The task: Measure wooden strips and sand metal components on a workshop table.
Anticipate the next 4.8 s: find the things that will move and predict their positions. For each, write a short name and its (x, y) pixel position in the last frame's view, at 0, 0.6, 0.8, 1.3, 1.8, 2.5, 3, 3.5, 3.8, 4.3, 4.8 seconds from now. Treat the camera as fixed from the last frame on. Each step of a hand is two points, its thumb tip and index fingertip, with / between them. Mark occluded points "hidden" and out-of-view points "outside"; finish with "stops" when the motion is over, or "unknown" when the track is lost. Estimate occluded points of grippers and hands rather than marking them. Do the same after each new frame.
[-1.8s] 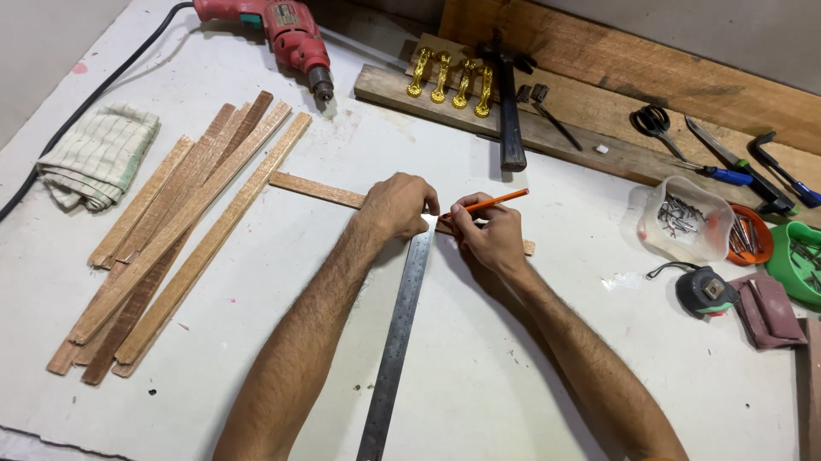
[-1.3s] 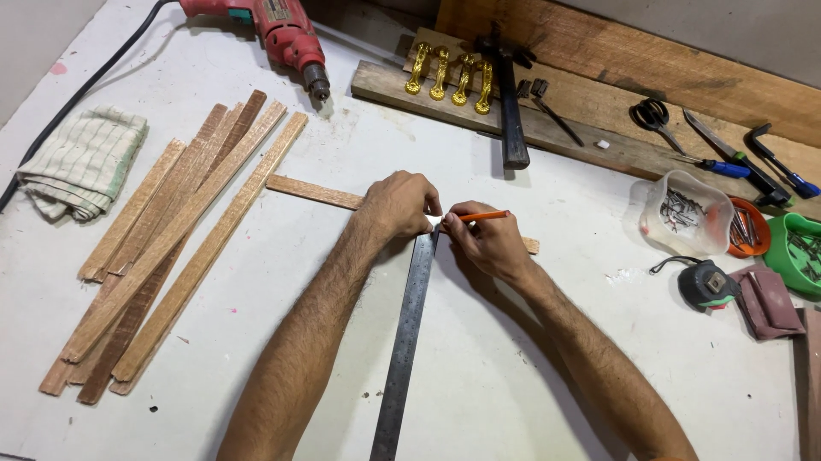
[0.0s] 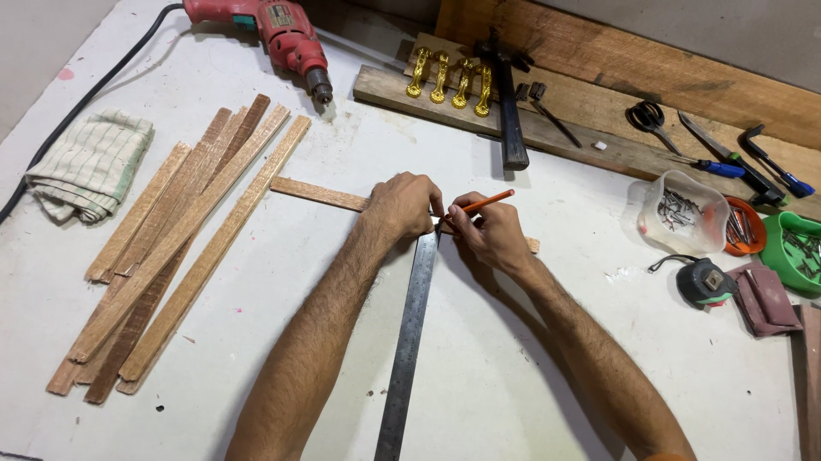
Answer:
orange pencil: (477, 205) (481, 206) (478, 209) (481, 206) (486, 207) (441, 203) (296, 194) (377, 175) (533, 211) (585, 236) (579, 234)
short light wooden strip: (137, 211) (137, 211) (137, 211) (137, 211) (137, 211) (137, 211) (132, 192) (287, 197) (452, 224) (512, 229) (511, 232)
left hand: (427, 232)/(435, 219) (428, 230)/(437, 220) (428, 230)/(435, 220) (430, 230)/(437, 220) (433, 231)/(440, 220) (320, 180)/(315, 164) (162, 185)/(150, 181) (285, 189)/(287, 184) (422, 228)/(425, 206) (478, 209)/(484, 202) (475, 214)/(478, 206)
right hand: (454, 210)/(452, 210) (456, 211)/(453, 210) (456, 216)/(452, 215) (456, 212)/(453, 211) (460, 211)/(459, 211) (409, 192)/(404, 187) (263, 193)/(261, 189) (340, 180)/(336, 146) (494, 205)/(491, 196) (557, 232)/(551, 231) (552, 230)/(549, 226)

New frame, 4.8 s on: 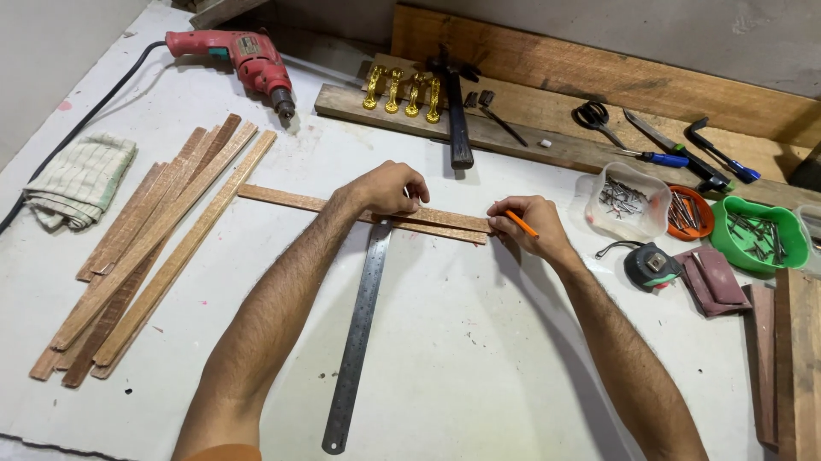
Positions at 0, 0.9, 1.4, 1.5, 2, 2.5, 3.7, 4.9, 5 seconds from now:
orange pencil: (517, 220) (516, 225) (511, 230) (509, 230) (502, 237) (501, 239) (415, 203) stops
left hand: (418, 208)/(423, 201) (417, 206)/(421, 200) (397, 195)/(400, 192) (385, 195)/(384, 192) (381, 200)/(379, 195) (373, 195)/(379, 196) (377, 206)/(379, 198) (383, 209)/(384, 201) (383, 209)/(384, 201)
right hand: (493, 219)/(490, 215) (491, 226)/(489, 219) (492, 224)/(487, 218) (491, 226)/(487, 217) (490, 229)/(485, 224) (490, 234)/(483, 225) (382, 204)/(386, 209) stops

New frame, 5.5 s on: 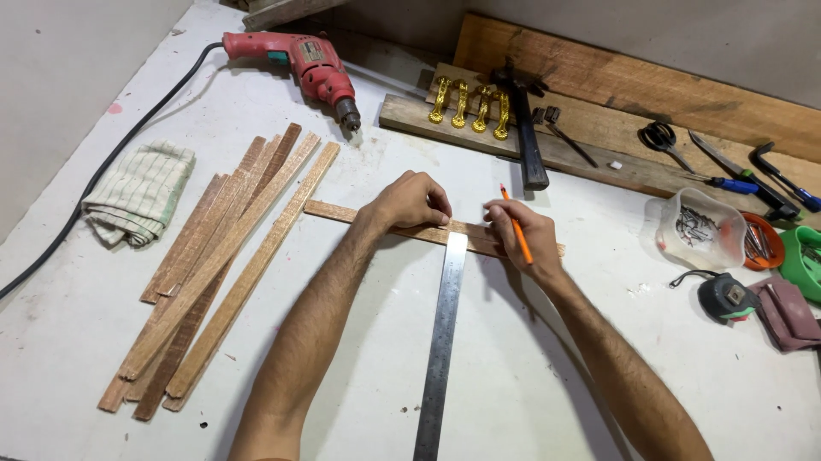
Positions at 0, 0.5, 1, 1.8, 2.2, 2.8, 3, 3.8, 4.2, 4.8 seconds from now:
orange pencil: (517, 228) (495, 253) (494, 255) (493, 253) (493, 255) (495, 256) (495, 254) (490, 222) (485, 231) (485, 231)
steel ruler: (441, 346) (439, 352) (408, 343) stops
left hand: (445, 223)/(446, 216) (460, 291)/(425, 270) (424, 278)/(409, 266) (421, 270)/(412, 253) (420, 273)/(412, 252) (423, 274)/(411, 252) (423, 273)/(411, 251) (423, 235)/(425, 223) stops
right hand: (496, 210)/(486, 208) (472, 256)/(472, 240) (473, 255)/(472, 247) (472, 253)/(471, 244) (471, 255)/(470, 245) (473, 256)/(472, 246) (472, 256)/(471, 245) (455, 222)/(454, 224) (453, 228)/(454, 228) (450, 234)/(452, 236)

